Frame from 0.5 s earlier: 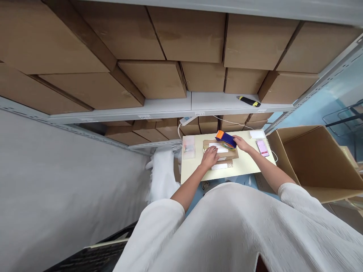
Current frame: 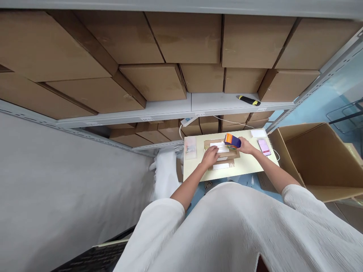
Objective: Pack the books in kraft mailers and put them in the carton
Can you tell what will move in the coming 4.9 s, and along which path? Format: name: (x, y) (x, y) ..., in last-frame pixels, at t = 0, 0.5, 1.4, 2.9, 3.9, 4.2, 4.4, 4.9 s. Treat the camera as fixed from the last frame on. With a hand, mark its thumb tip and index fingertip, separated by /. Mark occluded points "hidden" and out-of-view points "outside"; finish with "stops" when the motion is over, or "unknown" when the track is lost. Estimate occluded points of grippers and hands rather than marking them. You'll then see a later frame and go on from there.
orange and blue tape dispenser: (233, 141) (236, 142) (225, 143) (213, 144) (225, 143) (244, 141) (255, 141) (247, 144)
left hand: (218, 155)/(220, 149) (227, 139)/(223, 136) (205, 145)/(198, 142) (204, 152)/(204, 147) (210, 155)/(208, 141) stops
right hand: (234, 149)/(236, 142) (235, 150)/(238, 144) (231, 149)/(230, 143) (223, 147)/(222, 142) (235, 147)/(232, 142) (254, 145)/(250, 141) (262, 146)/(259, 142) (254, 149)/(250, 144)

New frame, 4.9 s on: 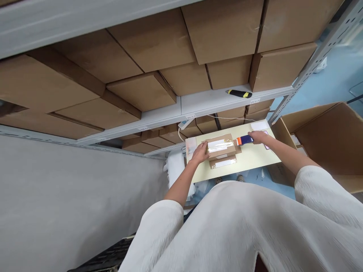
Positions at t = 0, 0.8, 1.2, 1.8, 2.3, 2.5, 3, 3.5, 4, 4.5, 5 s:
small kraft box with white labels: (221, 150) (221, 150) (221, 150) (222, 149) (221, 149) (221, 149) (219, 149) (218, 141) (219, 145) (219, 145) (218, 142)
orange and blue tape dispenser: (244, 140) (239, 140) (238, 140) (251, 140) (250, 143) (249, 142) (251, 144) stops
left hand: (209, 156)/(208, 142) (209, 156)/(209, 142) (209, 156)/(208, 141) (209, 155)/(208, 141) (210, 156)/(208, 142) (211, 153)/(208, 141) (211, 143)/(206, 140) (203, 137)/(201, 134) (209, 155)/(207, 152) (209, 145)/(202, 139) (200, 142)/(198, 142)
right hand: (254, 143)/(250, 138) (241, 144)/(239, 137) (241, 144)/(240, 138) (252, 140)/(256, 140) (251, 149)/(252, 147) (244, 141)/(246, 139) (226, 140)/(230, 133) (225, 131)/(229, 129) (231, 149)/(233, 148) (227, 140)/(230, 137) unknown

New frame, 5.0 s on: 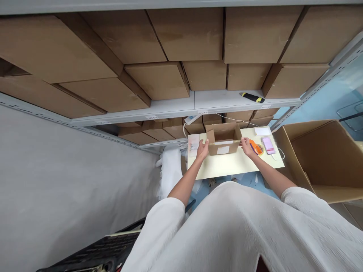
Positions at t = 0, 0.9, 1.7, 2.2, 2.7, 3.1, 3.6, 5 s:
pink book in white wrap: (193, 144) (193, 144) (193, 144) (194, 144) (195, 145) (190, 137) (220, 131) (222, 146)
left hand: (207, 139)/(203, 139) (213, 156)/(214, 145) (203, 145)/(203, 139) (193, 147)/(189, 146) (194, 148)/(190, 146) (188, 141)/(184, 140) (211, 137)/(211, 134) (215, 160)/(211, 140)

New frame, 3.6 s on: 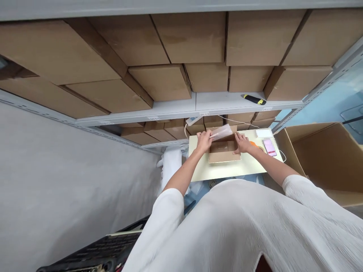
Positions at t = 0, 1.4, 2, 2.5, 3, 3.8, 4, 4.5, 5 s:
orange and blue tape dispenser: (255, 146) (255, 146) (255, 146) (255, 146) (254, 148) (245, 137) (242, 133) (224, 136) (234, 137)
pink book in white wrap: (221, 133) (223, 148) hidden hidden hidden hidden hidden hidden hidden
left hand: (212, 138)/(212, 136) (216, 162)/(212, 142) (214, 146)/(211, 133) (214, 150)/(217, 141) (216, 152)/(217, 143) (219, 152)/(218, 143) (218, 152)/(218, 142) (218, 152)/(218, 142) (215, 148)/(217, 144)
right hand: (233, 154)/(233, 133) (235, 137)/(233, 137) (233, 134)/(236, 125) (235, 144)/(235, 141) (253, 151)/(255, 149) unknown

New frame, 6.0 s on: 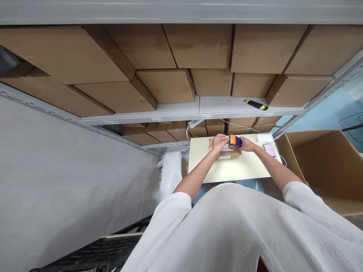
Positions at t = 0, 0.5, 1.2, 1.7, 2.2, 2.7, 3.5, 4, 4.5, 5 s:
orange and blue tape dispenser: (235, 141) (232, 142) (228, 141) (227, 141) (228, 140) (226, 141) (226, 141) (226, 143) (259, 143) (249, 146)
left hand: (230, 140)/(225, 137) (225, 143)/(220, 138) (217, 141)/(210, 136) (209, 142)/(201, 136) (203, 144)/(196, 141) (206, 146)/(200, 144) (210, 148)/(209, 141) (216, 154)/(216, 140) unknown
right hand: (238, 150)/(237, 143) (236, 150)/(235, 144) (232, 150)/(232, 143) (234, 148)/(233, 142) (235, 147)/(235, 140) (232, 147)/(233, 141) (233, 147)/(232, 141) (236, 149)/(233, 142) (265, 148)/(264, 144) (256, 152)/(253, 146)

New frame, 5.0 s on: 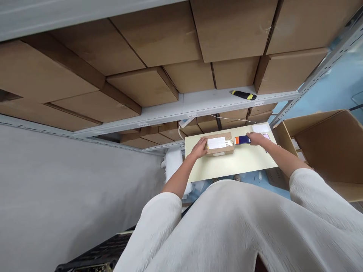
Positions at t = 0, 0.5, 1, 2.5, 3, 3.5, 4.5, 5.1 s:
orange and blue tape dispenser: (243, 140) (239, 138) (242, 137) (214, 96) stops
left hand: (208, 151)/(209, 139) (208, 151)/(210, 139) (209, 151)/(211, 138) (209, 152)/(211, 142) (222, 148)/(226, 141) (251, 141)/(254, 136) (256, 140)/(256, 137) (260, 130)/(261, 127)
right hand: (251, 145)/(247, 139) (245, 143)/(241, 136) (246, 147)/(248, 140) (226, 117)/(225, 108) (257, 147)/(256, 145) (273, 135)/(270, 134) (267, 129)/(266, 127) (267, 126)/(266, 124)

